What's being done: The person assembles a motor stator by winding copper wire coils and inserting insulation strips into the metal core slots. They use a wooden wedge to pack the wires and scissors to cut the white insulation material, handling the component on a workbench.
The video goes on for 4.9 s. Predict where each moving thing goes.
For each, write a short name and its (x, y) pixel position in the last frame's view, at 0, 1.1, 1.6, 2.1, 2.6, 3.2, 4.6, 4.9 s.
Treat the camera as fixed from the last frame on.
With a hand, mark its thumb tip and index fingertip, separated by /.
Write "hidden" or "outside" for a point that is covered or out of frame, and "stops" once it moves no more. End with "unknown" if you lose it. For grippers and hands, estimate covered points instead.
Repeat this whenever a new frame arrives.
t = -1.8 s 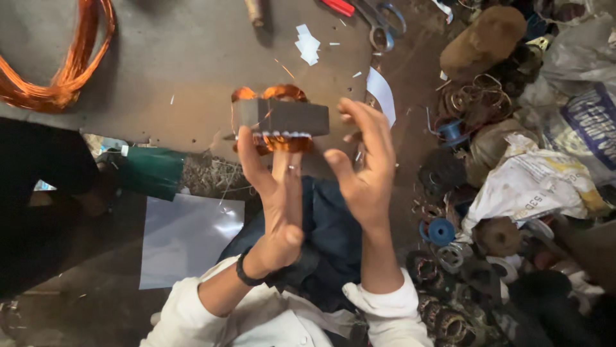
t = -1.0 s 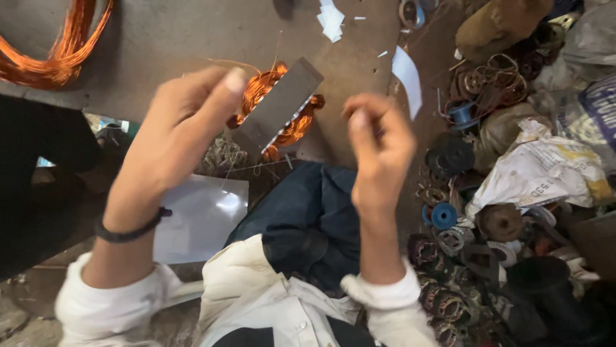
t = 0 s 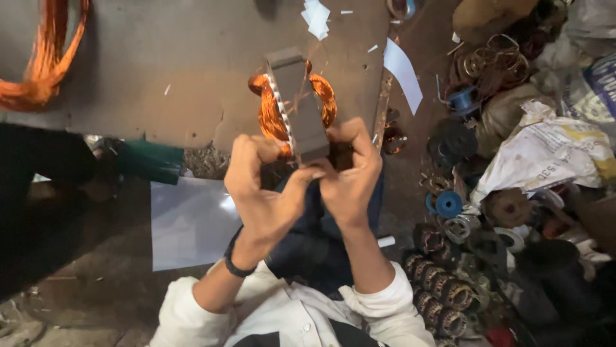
motor stator with copper windings: (298, 106) (303, 116) (302, 124) (293, 72) (308, 101) (302, 75) (278, 96) (268, 99)
left hand: (318, 164)/(277, 157) (321, 172)/(290, 144) (304, 182)/(284, 160) (300, 134)/(287, 99) (313, 155)/(287, 148) (277, 102)/(285, 85) (278, 154)/(260, 78) (128, 112)/(174, 53)
right hand: (311, 149)/(329, 140) (307, 157)/(330, 136) (311, 169)/(330, 143) (302, 125)/(322, 89) (320, 145)/(339, 147) (310, 99)/(321, 73) (356, 147)/(361, 144) (334, 148)/(337, 141)

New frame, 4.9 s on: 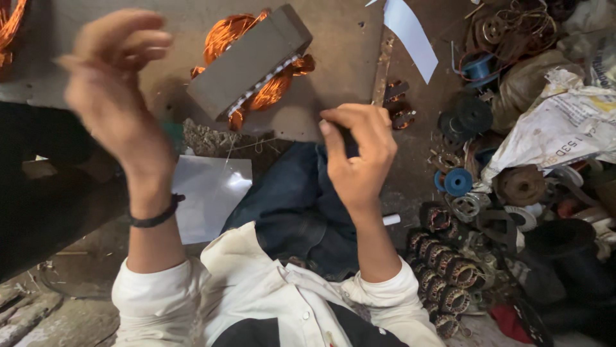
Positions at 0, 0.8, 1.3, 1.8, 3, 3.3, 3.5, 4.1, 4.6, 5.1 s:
motor stator with copper windings: (250, 66) (257, 64) (259, 65) (175, 28) stops
white insulation strip: (412, 39) (412, 39) (412, 39) (412, 39) (139, 170) (146, 162) (140, 164) (149, 154) (129, 95) outside
left hand: (77, 74)/(137, 10) (218, 122)/(211, 30) (224, 121)/(214, 33) (183, 120)/(154, 14) (212, 115)/(183, 101) (222, 114)/(196, 95) (223, 112)/(200, 94) (212, 103)/(188, 85) (177, 11)/outside outside
right hand: (325, 121)/(328, 113) (284, 120)/(281, 103) (271, 130)/(279, 107) (430, 45)/(445, 22) (338, 163)/(337, 154) (345, 163)/(343, 158) (347, 160)/(345, 158) (349, 137)/(348, 131) outside outside

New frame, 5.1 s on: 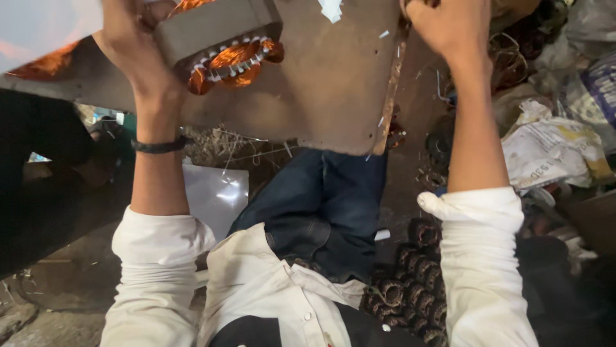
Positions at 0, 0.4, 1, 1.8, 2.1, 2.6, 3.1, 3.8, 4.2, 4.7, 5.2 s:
white insulation strip: (43, 29) (2, 78) (242, 146) (252, 144) (251, 141) (247, 136) (261, 143) (252, 135) (269, 141) (267, 140) (264, 139)
large metal scissors: (408, 10) (450, 37) (333, 185) (325, 174) (324, 175) (327, 176) (324, 173) (326, 179) (324, 172) stops
left hand: outside/(149, 7) (62, 104)/(51, 77) (312, 130)/(303, 109) (313, 129)/(309, 112) (313, 128)/(308, 111) (306, 123)/(298, 108) (311, 130)/(307, 113) (300, 120)/(294, 107) (313, 130)/(308, 110) (311, 129)/(307, 113) (304, 122)/(305, 106)
right hand: (423, 4)/(430, 3) (428, 101)/(417, 94) (332, 236)/(330, 227) (316, 217)/(326, 213) (312, 213)/(330, 219) (317, 219)/(325, 211) (311, 214)/(326, 210) (314, 223)/(324, 210) (311, 214)/(324, 206) (314, 215)/(324, 211) (314, 207)/(325, 211)

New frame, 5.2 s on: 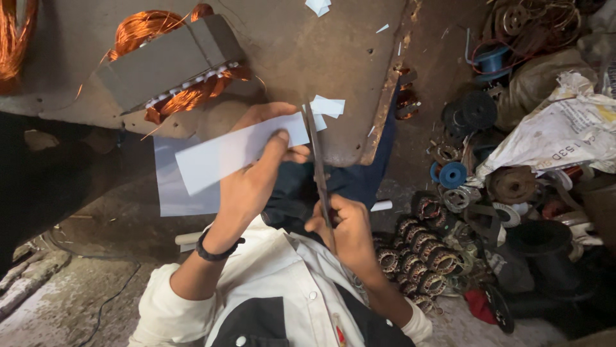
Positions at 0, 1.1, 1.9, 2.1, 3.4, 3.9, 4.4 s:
white insulation strip: (242, 150) (259, 143) (266, 142) (266, 142) (261, 140) (278, 138) (275, 132)
left hand: (287, 132)/(290, 111) (302, 138)/(296, 117) (298, 137)/(293, 116) (297, 138)/(291, 116) (294, 130)/(287, 111) (305, 137)/(302, 118) (292, 128)/(289, 109)
right hand: (303, 215)/(317, 217) (286, 215)/(314, 212) (297, 227)/(316, 212) (296, 227)/(315, 215) (300, 230)/(315, 209) (299, 224)/(320, 216) (302, 230)/(316, 211)

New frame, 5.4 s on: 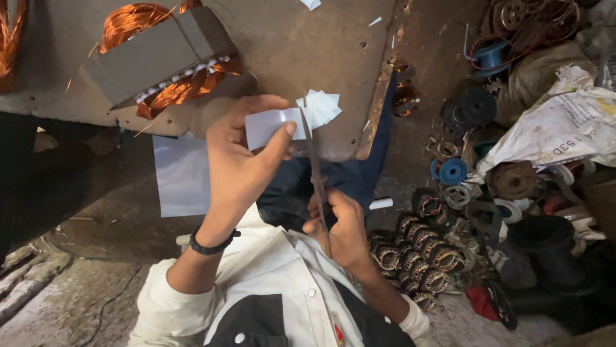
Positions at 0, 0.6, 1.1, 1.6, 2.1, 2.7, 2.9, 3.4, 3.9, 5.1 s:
white insulation strip: (275, 127) (284, 127) (283, 123) (292, 128) (292, 126) (294, 127) (293, 128) (292, 118) (302, 124) (300, 117)
left hand: (290, 127)/(284, 108) (297, 133)/(295, 111) (285, 124)/(281, 105) (301, 131)/(297, 109) (300, 131)/(299, 107) (301, 131)/(301, 110) (301, 130)/(301, 109) (288, 117)/(287, 97) (304, 131)/(297, 108) (291, 120)/(289, 99)
right hand: (295, 225)/(312, 206) (288, 213)/(314, 213) (297, 226)/(312, 202) (293, 221)/(315, 208) (292, 217)/(313, 205) (296, 222)/(315, 208) (295, 222)/(317, 213) (302, 227)/(315, 208) (295, 219)/(315, 208) (302, 225)/(316, 210)

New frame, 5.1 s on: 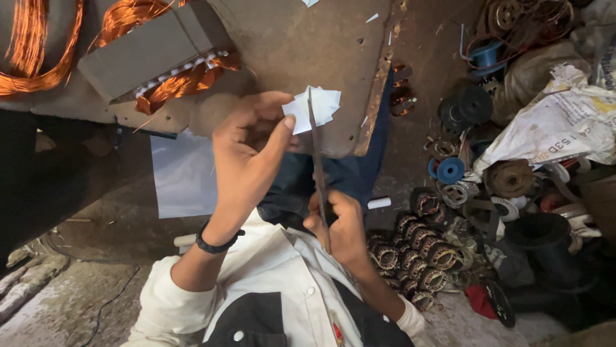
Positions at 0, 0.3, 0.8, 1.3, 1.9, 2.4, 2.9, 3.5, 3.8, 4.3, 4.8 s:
white insulation strip: (298, 117) (307, 126) (309, 127) (309, 125) (295, 117) (207, 176) hidden hidden hidden hidden hidden
large metal scissors: (319, 171) (313, 175) (314, 174) (314, 173) (313, 171) (386, 124) (392, 66) outside outside hidden hidden
fan-shaped pile of white insulation pieces: (322, 104) (322, 104) (322, 104) (322, 104) (322, 104) (322, 104) (322, 104) (319, 109) (312, 92) (315, 47) (299, 19)
left hand: (289, 119)/(287, 100) (297, 126)/(295, 105) (300, 130)/(300, 107) (298, 130)/(299, 102) (293, 126)/(291, 107) (207, 184)/(205, 166) (283, 159)/(291, 144) (299, 138)/(308, 120) (296, 122)/(303, 106) (290, 116)/(300, 101) (268, 124)/(272, 119)
right hand: (301, 224)/(314, 210) (292, 217)/(315, 210) (292, 217)/(314, 208) (293, 217)/(319, 214) (301, 211)/(317, 216) (361, 144)/(371, 134) unknown

